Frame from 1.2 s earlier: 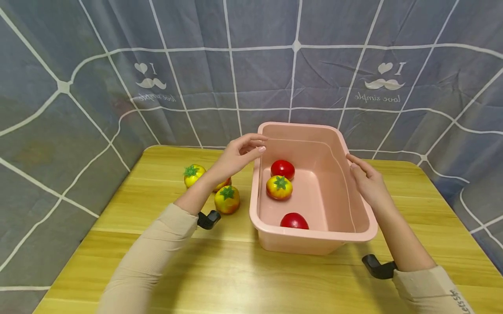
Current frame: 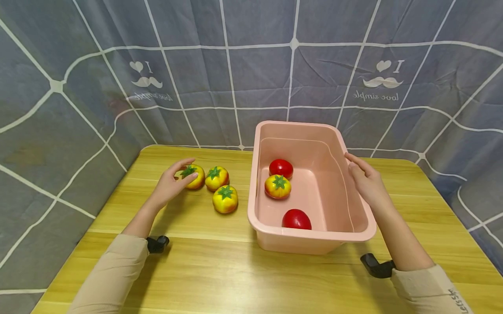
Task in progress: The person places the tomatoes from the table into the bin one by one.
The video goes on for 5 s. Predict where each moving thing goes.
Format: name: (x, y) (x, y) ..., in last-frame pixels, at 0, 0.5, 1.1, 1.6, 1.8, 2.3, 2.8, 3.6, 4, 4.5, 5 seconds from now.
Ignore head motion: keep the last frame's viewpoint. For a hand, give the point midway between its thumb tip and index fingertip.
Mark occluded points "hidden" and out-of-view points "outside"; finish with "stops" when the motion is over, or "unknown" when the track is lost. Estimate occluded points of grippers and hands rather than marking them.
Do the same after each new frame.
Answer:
yellow-red tomato: (193, 177) (193, 176) (192, 176) (193, 175) (194, 175) (193, 175) (193, 168) (198, 155) (202, 151) (204, 145) (219, 135)
left hand: (192, 167) (191, 172) (189, 172) (192, 172) (193, 171) (193, 173) (192, 168) (197, 152) (200, 148) (203, 142) (219, 132)

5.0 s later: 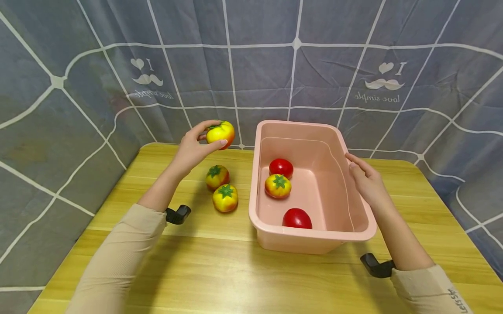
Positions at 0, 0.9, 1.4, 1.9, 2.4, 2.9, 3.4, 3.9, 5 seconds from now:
yellow-red tomato: (221, 135) (256, 133) (274, 140) (288, 147) (299, 155) (305, 164) (304, 167) (301, 182) (301, 182)
left hand: (221, 131) (257, 131) (276, 139) (290, 147) (302, 156) (308, 164) (307, 166) (293, 162) (220, 183)

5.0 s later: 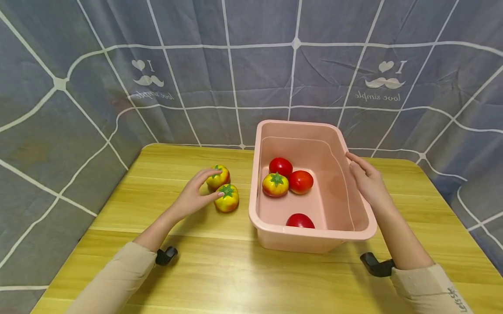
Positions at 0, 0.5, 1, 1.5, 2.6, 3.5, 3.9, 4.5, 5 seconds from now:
yellow-red tomato: (219, 177) (219, 177) (219, 177) (218, 178) (217, 178) (219, 177) (219, 177) (216, 174) (215, 167)
left hand: (220, 183) (217, 187) (216, 187) (214, 182) (212, 175) (214, 174) (213, 174) (211, 172) (209, 166)

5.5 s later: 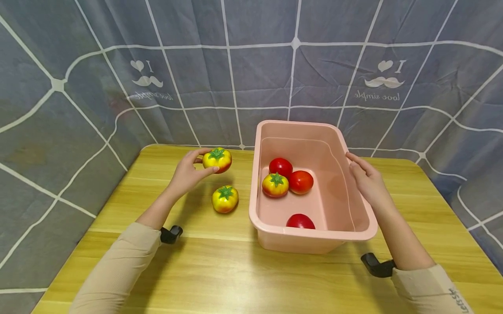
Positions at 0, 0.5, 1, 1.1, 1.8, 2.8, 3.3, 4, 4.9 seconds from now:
yellow-red tomato: (217, 160) (222, 156) (231, 152) (233, 152) (260, 158) (277, 176) (273, 210) stops
left hand: (212, 159) (216, 154) (224, 151) (226, 150) (253, 157) (272, 174) (261, 172) (230, 181) (220, 195)

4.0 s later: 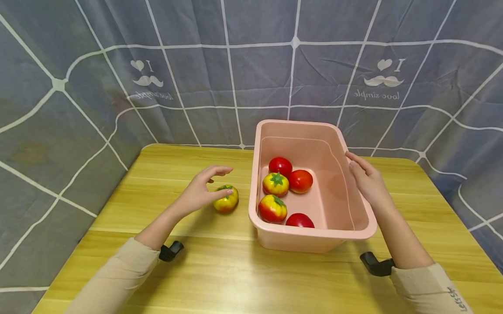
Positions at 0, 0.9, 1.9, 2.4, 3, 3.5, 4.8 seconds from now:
yellow-red tomato: (226, 200) (225, 198) (227, 194) (230, 182) (228, 171) (234, 159) (280, 161)
left hand: (229, 180) (220, 194) (226, 192) (228, 180) (227, 169) (235, 155) (277, 159)

